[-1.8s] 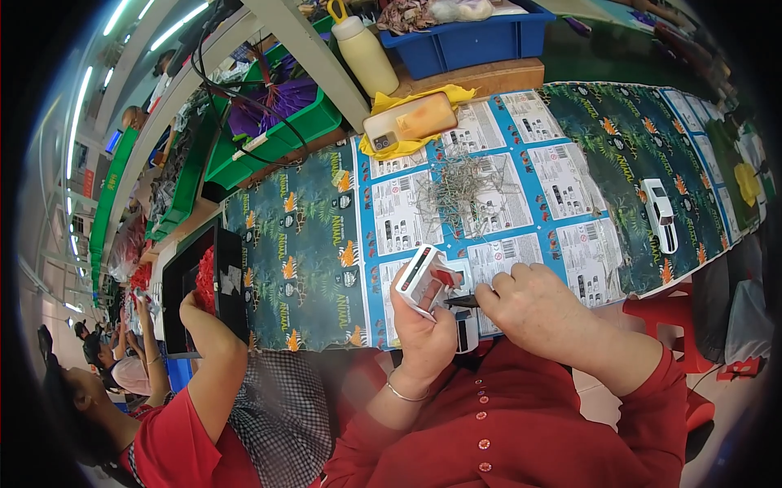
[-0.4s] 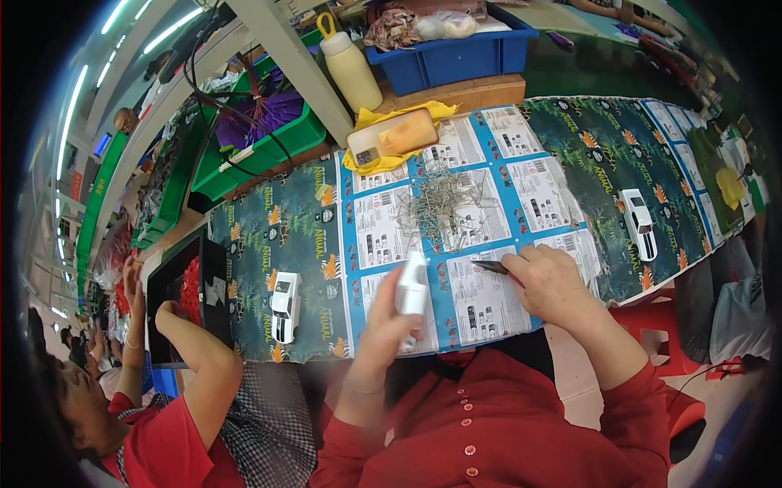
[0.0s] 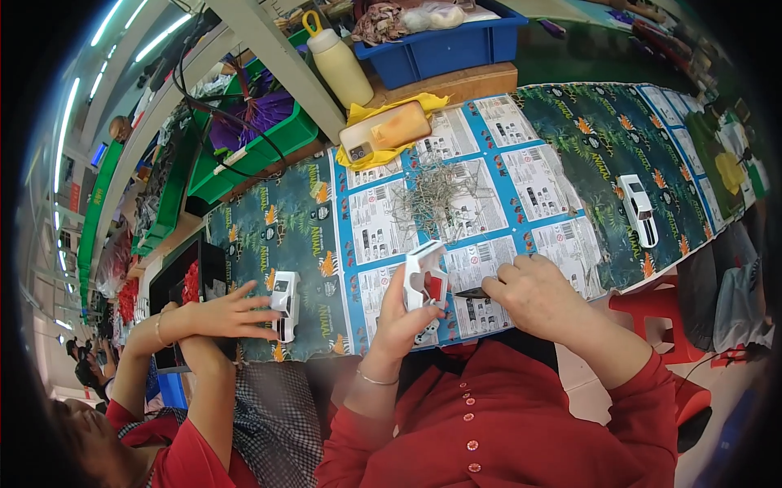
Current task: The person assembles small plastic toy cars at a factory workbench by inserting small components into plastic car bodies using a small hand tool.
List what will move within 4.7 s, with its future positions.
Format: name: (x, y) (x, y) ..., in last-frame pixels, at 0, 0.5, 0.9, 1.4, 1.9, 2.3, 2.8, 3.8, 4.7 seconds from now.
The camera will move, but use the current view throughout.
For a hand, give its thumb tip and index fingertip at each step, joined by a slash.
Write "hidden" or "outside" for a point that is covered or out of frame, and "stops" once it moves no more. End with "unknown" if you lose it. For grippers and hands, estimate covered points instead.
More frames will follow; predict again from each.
red-handled pliers: (479, 293) (468, 310) (475, 307) (464, 317) (458, 319) (462, 317) (460, 309) (448, 304) (481, 288)
white toy car body: (425, 287) (377, 314) (381, 316) (365, 304) (366, 304) (368, 301) (376, 296) (402, 289) (333, 272)
left hand: (431, 312)/(424, 259) (378, 340)/(380, 275) (383, 343)/(383, 273) (377, 332)/(344, 270) (376, 335)/(350, 270) (377, 331)/(353, 268) (409, 312)/(362, 270) (424, 315)/(391, 273) (353, 302)/(314, 259)
right hand: (508, 297)/(503, 292) (472, 331)/(470, 313) (475, 323)/(472, 314) (477, 329)/(471, 316) (477, 328)/(469, 319) (481, 326)/(471, 315) (474, 323)/(474, 313) (478, 312)/(478, 304) (504, 296)/(501, 284)

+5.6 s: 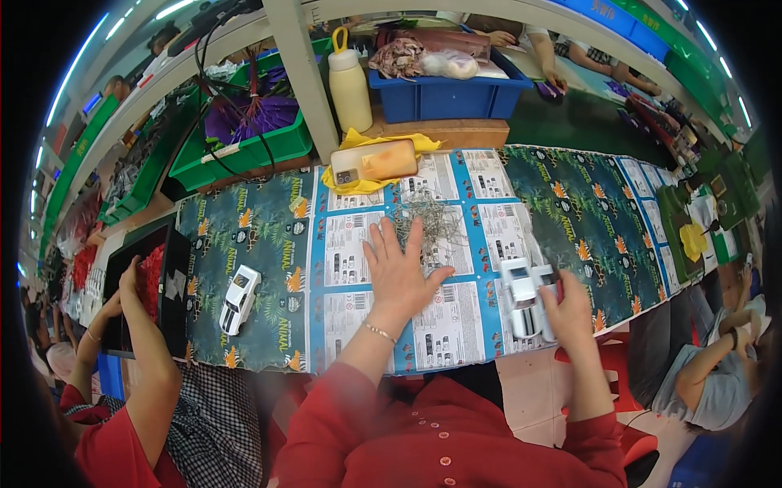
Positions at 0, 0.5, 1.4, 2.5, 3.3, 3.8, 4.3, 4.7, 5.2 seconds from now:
red-handled pliers: (557, 289) (429, 312) (472, 312) (441, 335) (427, 349) (427, 347) (416, 335) stops
white toy car body: (520, 299) (365, 320) (350, 304) (364, 320) (353, 306) (356, 304) (370, 306) (372, 306) (357, 306)
white toy car body: (546, 300) (409, 337) stops
left hand: (447, 275)/(416, 225) (389, 326)/(366, 295) (375, 297)/(396, 272) (346, 339)/(363, 281) (340, 330)/(339, 276) (375, 330)/(342, 277) (378, 335)/(353, 287) (382, 337)/(364, 289) (381, 334)/(357, 286)
right hand: (544, 291)/(560, 273) (430, 327)/(434, 307) (495, 319)/(485, 306) (442, 354)/(439, 341) (437, 362)/(433, 351) (438, 361)/(435, 350) (445, 347)/(442, 338) (438, 339)/(438, 333) (441, 340)/(441, 332)

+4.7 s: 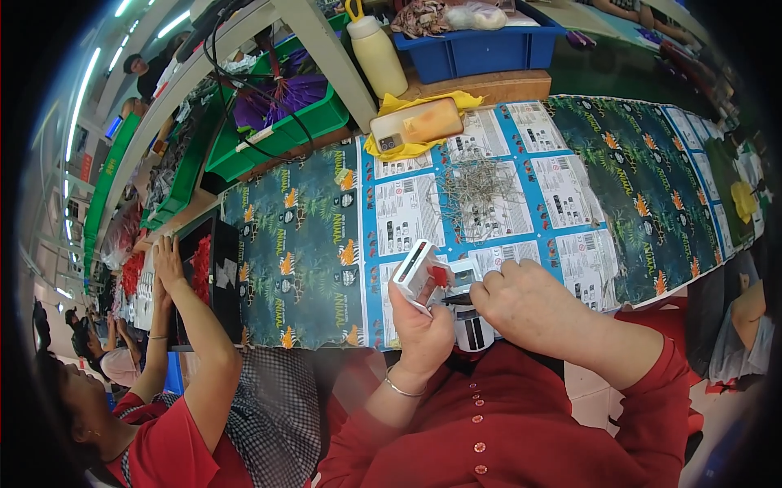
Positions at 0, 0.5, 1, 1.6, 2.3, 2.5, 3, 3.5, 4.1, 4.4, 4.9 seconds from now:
red-handled pliers: (467, 300) (469, 300) (465, 298) (474, 296) (562, 224) (568, 221) (557, 228) (563, 231) (564, 229) (562, 230) (547, 247)
white toy car body: (423, 277) (407, 277) (395, 282) (342, 300) (247, 323) (235, 319) (235, 319) (235, 319) hidden hidden hidden
white toy car body: (469, 306) (469, 306) (469, 306) (469, 306) (469, 306) (468, 299) (466, 281) (444, 271) (428, 285) (427, 283) (390, 308)
left hand: (439, 307)/(417, 258) (438, 304)/(409, 255) (439, 300)/(408, 253) (444, 302)/(418, 253) (375, 261)/(353, 239) (496, 297)/(484, 259) (490, 302)/(480, 256) (463, 291)/(449, 246) (455, 297)/(445, 249) (451, 295)/(444, 249) (414, 315)/(386, 282)
right hand: (497, 307)/(497, 300) (500, 307)/(500, 299) (497, 304)/(497, 297) (503, 302)/(497, 297) (557, 246)/(550, 233) (561, 245)/(551, 233) (560, 250)/(549, 231) (562, 254)/(551, 237) (559, 250)/(550, 240) (557, 250)/(553, 232) (539, 264)/(535, 250)

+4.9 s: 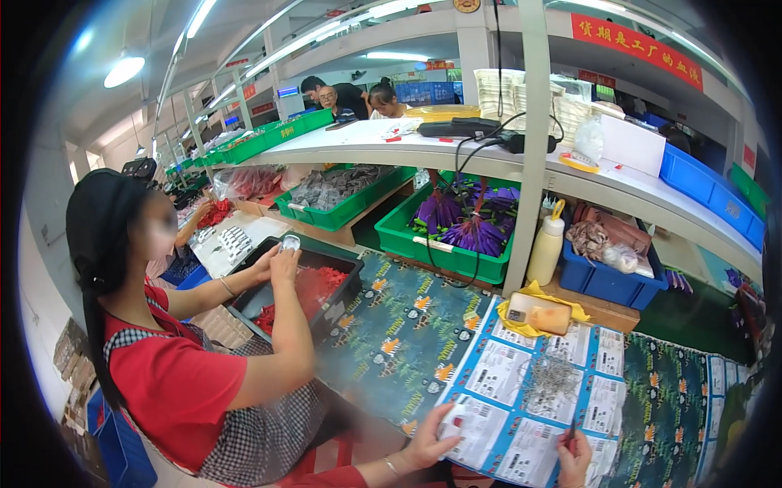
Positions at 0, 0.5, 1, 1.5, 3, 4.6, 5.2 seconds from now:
red-handled pliers: (571, 438) (559, 445) (576, 438) (567, 442) (545, 441) (549, 431) (545, 444)
white toy car body: (451, 423) (445, 411) (452, 411) (455, 413) (449, 409) (458, 418) (480, 425)
left hand: (457, 437)/(453, 405) (448, 426)/(444, 400) (459, 427)/(452, 401) (472, 428)/(467, 400) (458, 417)/(455, 394) (463, 418)/(472, 397) (467, 424)/(481, 404)
right hand: (558, 447)/(561, 437) (545, 461)/(548, 445) (560, 456)/(565, 441) (559, 451)/(562, 439) (545, 454)/(546, 438) (563, 442)/(560, 433) (553, 456)/(554, 446)

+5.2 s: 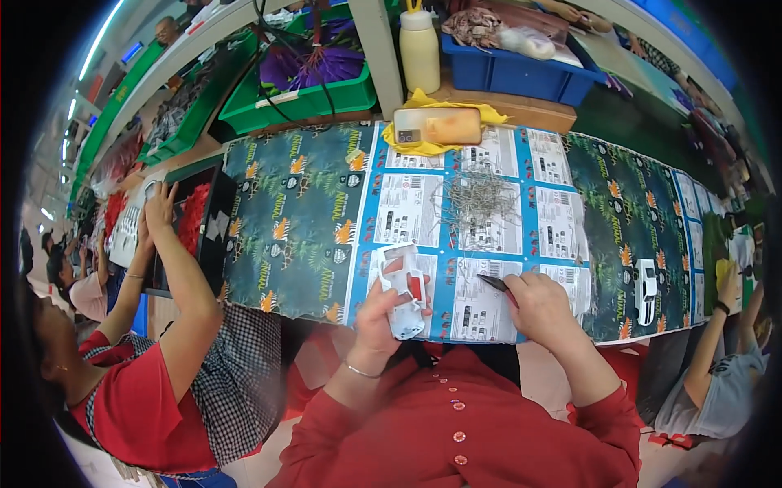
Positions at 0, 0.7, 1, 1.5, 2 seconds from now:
red-handled pliers: (502, 285) (487, 279) (495, 289) (493, 289) (482, 309)
white toy car body: (402, 290) (410, 290) (434, 281) (442, 281) (388, 290)
left hand: (389, 291)/(404, 257) (396, 284)/(406, 258) (435, 275)/(443, 254) (441, 270)/(452, 256) (361, 280)/(397, 259)
right hand: (516, 299)/(514, 286) (510, 295)/(502, 286) (517, 296)/(506, 285) (517, 296)/(508, 288) (488, 328)/(486, 304)

